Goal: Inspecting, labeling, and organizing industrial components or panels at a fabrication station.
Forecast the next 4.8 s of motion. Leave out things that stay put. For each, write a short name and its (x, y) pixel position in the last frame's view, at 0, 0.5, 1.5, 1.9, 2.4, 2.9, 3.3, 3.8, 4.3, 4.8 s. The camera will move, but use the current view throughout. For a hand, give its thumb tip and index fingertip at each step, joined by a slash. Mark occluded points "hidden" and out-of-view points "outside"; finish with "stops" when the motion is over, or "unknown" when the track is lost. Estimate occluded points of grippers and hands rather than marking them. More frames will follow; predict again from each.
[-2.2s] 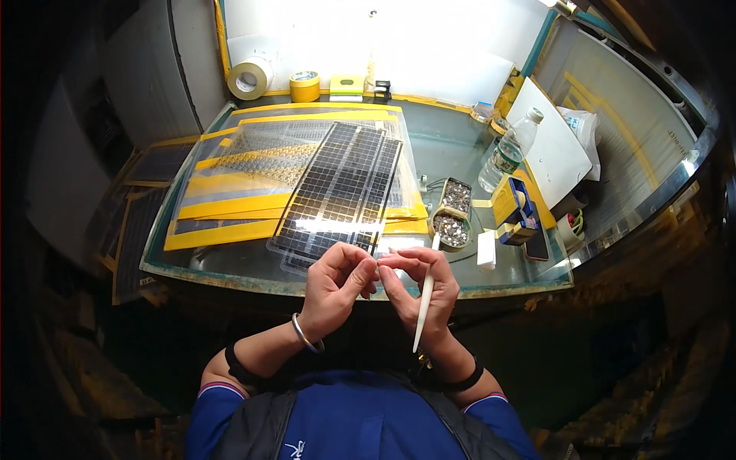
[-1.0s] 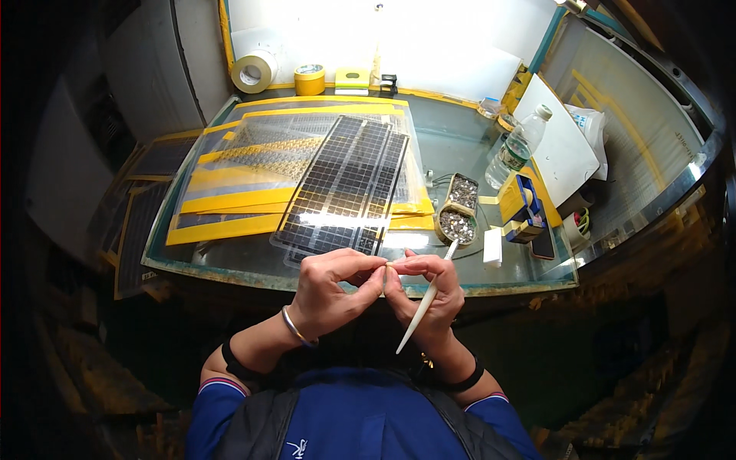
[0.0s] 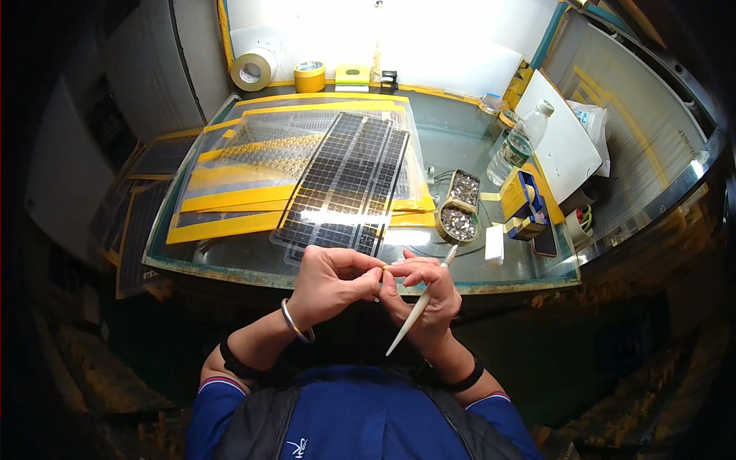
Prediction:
white craft knife: (420, 304) (432, 298) (519, 320) (526, 330) (529, 331) (534, 333) (539, 333) (555, 324) (532, 315) (391, 282)
small piece of tape: (385, 267) (383, 267) (467, 208) (463, 209) (467, 208) (468, 207) (469, 209) hidden hidden hidden
narrow black grid film: (346, 184) (346, 184) (346, 184) (346, 184) (346, 184) (346, 184) (346, 184) (346, 184) (346, 184) (348, 199)
left hand: (379, 270)/(384, 268) (373, 265)/(382, 268) (459, 213)/(458, 209) (451, 210)/(452, 204) (456, 213)/(458, 206) (458, 210)/(460, 204) (460, 212)/(463, 206) (335, 252)/(337, 234) (289, 233)/(268, 213) (296, 259)/(276, 226)
right hand: (384, 276)/(408, 279) (393, 271)/(417, 271) (503, 290)/(515, 297) (518, 298)/(527, 305) (523, 300)/(531, 308) (528, 300)/(535, 311) (535, 303)/(540, 313) (558, 302)/(562, 312) (531, 284)/(533, 284) (365, 279)/(373, 255)

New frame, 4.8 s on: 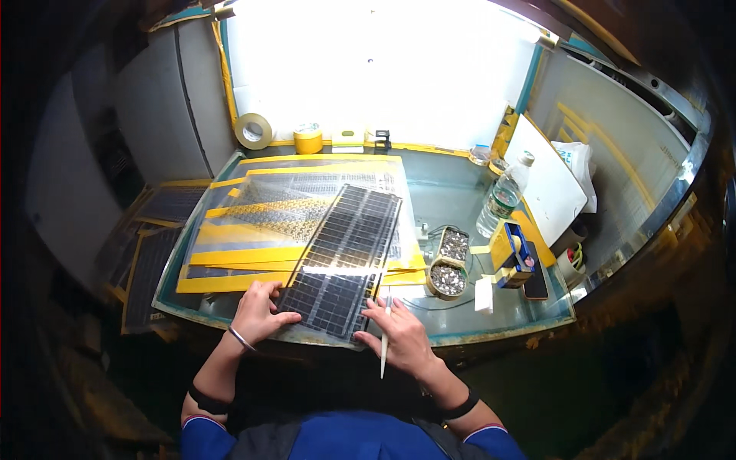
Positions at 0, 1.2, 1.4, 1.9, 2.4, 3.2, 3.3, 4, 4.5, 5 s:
white craft knife: (385, 337) (399, 347) (400, 346) (413, 324) (480, 276) (472, 280) stops
narrow black grid film: (345, 260) (362, 254) (350, 233) (298, 218) (303, 213) (303, 213) (303, 213) (301, 215) (277, 231) (281, 285)
narrow clear patterned film: (282, 214) (282, 214) (282, 214) (282, 214) (282, 214) (282, 214) (282, 214) (294, 212) (266, 231) (271, 288)
left hand: (298, 316)/(279, 285) (321, 296)/(324, 271) (312, 286)/(312, 261) (308, 243)/(315, 242) (306, 279)/(318, 276) (235, 201)/(229, 202) (230, 198)/(224, 201) (242, 208)/(219, 197) (218, 251)/(218, 241) (202, 298)/(199, 283)
right hand: (361, 334)/(368, 313) (376, 333)/(384, 315) (377, 333)/(389, 310) (394, 339)/(415, 296) (458, 300)/(462, 282) (430, 309)/(430, 299) (427, 309)/(427, 301) (425, 310)/(424, 304) (422, 309)/(422, 303) (390, 296)/(405, 268)

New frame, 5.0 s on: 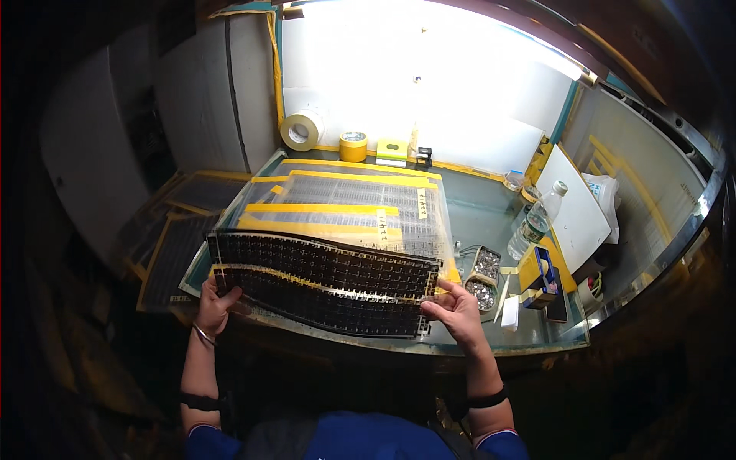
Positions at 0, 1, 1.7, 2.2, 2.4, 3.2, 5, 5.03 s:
narrow black grid film: (324, 283) (346, 288) (348, 290) (497, 253) (491, 258) (460, 269) (413, 330) (413, 330)
narrow clear patterned film: (324, 283) (344, 289) (351, 291) (498, 253) (491, 258) (461, 269) (415, 330) (415, 330)
narrow yellow-edged sleeve labeled 22411: (320, 228) (320, 228) (320, 228) (320, 228) (301, 239) (293, 239) (276, 240) (275, 240)
left hand: (238, 285)/(237, 271) (266, 282)/(264, 266) (255, 278)/(249, 275) (393, 261)/(391, 232) (397, 280)/(390, 263) (363, 292)/(369, 284) (292, 300)/(291, 294) (293, 301)/(292, 295)
right hand: (426, 305)/(441, 280) (435, 315)/(436, 302) (423, 319)/(420, 305) (527, 331)/(528, 317) (527, 334)/(528, 321) (515, 341)/(517, 325) (488, 369)/(487, 352) (489, 369)/(487, 352)

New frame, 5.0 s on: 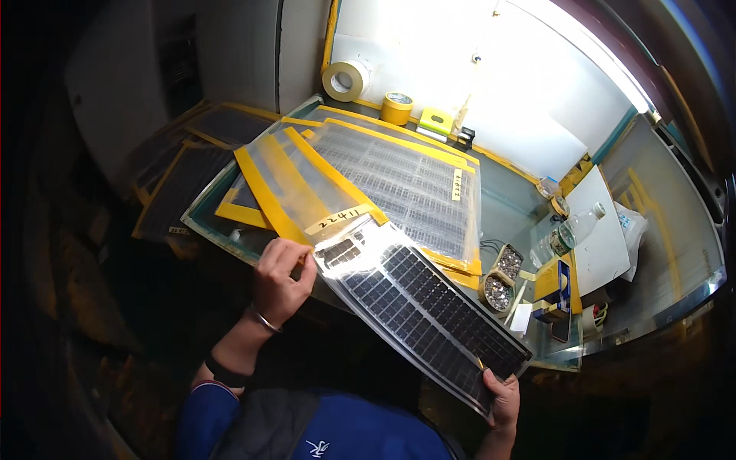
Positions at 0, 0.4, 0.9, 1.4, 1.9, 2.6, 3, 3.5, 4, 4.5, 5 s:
narrow black grid film: (420, 312) (430, 316) (372, 258) (330, 238) (318, 225) (222, 181) (171, 141) (194, 194) stops
narrow clear patterned film: (420, 312) (430, 316) (375, 259) hidden hidden hidden hidden hidden hidden hidden hidden
narrow yellow-edged sleeve labeled 22411: (304, 187) (296, 200) (353, 239) (329, 237) (315, 225) (223, 180) (172, 141) (195, 194) stops
large yellow-edged sleeve labeled 22414: (391, 187) (391, 187) (391, 187) (391, 187) (391, 187) (391, 187) (391, 187) (391, 187) (384, 186) (380, 185) (350, 225)
large patterned film sheets: (391, 187) (391, 187) (391, 187) (391, 187) (391, 187) (391, 187) (391, 187) (391, 187) (384, 186) (380, 185) (347, 224)
left hand: (308, 258)/(308, 252) (333, 278)/(335, 276) (378, 331)/(382, 328) (305, 317)/(306, 313) (341, 311)/(356, 338) (156, 222)/(166, 224) (146, 190)/(150, 186) (169, 231)/(168, 229) (453, 272)/(447, 251) (449, 235)/(448, 229) (300, 356)/(322, 305)
right hand: (488, 372)/(490, 354) (489, 371)/(490, 353) (430, 327)/(415, 324) (366, 332)/(359, 344) (459, 296)/(455, 294) (455, 298)/(452, 298) (457, 297)/(455, 298) (451, 300)/(450, 300) (448, 296)/(445, 295) (445, 294)/(439, 291) (444, 300)/(439, 299)

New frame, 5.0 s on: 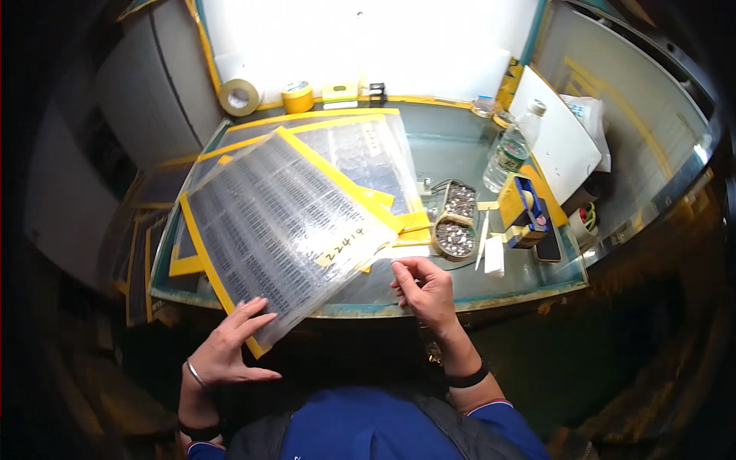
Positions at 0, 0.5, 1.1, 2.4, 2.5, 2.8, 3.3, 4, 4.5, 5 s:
large yellow-edged sleeve labeled 22414: (285, 230) (279, 218) (281, 225) (287, 239) (285, 238) (298, 234) (341, 207) (256, 200) (267, 204) (262, 197)
large patterned film sheets: (282, 230) (280, 219) (283, 226) (300, 237) (299, 235) (319, 228) (356, 202) (437, 206) (498, 211) (497, 209)
left hand: (277, 375)/(274, 320) (274, 311)/(273, 311) (285, 328)/(285, 324) (319, 318)/(315, 316) (310, 316)/(306, 313) (178, 270)/(181, 258) (187, 201)/(198, 193) (144, 204)/(157, 197) (166, 204)/(178, 201) (181, 198)/(164, 192)
right hand: (396, 267)/(392, 267) (416, 255)/(412, 235) (417, 236)/(393, 221) (340, 281)/(333, 274) (341, 281)/(336, 273) (375, 291)/(369, 271) (414, 284)/(415, 246) unknown

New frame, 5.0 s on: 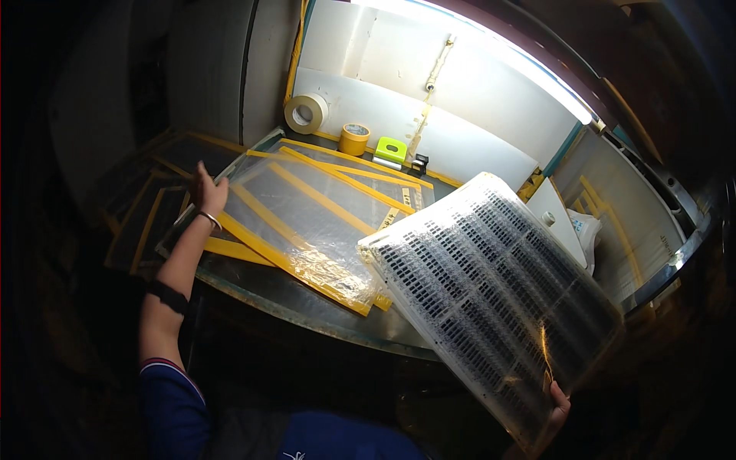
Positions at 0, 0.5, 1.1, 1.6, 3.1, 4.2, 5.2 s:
large yellow-edged sleeve labeled 22414: (305, 228) (305, 228) (305, 228) (305, 228) (345, 236) (342, 224) (343, 229)
large patterned film sheets: (495, 293) (470, 295) (484, 289) (511, 299) (530, 284) (496, 373) (484, 351)
left hand: (221, 178)/(208, 163) (337, 311)/(336, 270) (406, 323)/(374, 263) (478, 332)/(502, 311) (420, 352)/(420, 323) (388, 293)/(381, 304) (372, 350)/(370, 346)
right hand: (549, 388)/(551, 370) (552, 374)/(553, 350) (542, 351)/(540, 331) (545, 350)/(540, 328) (555, 334)/(557, 318) (579, 403)/(573, 385) (552, 401)/(550, 379)

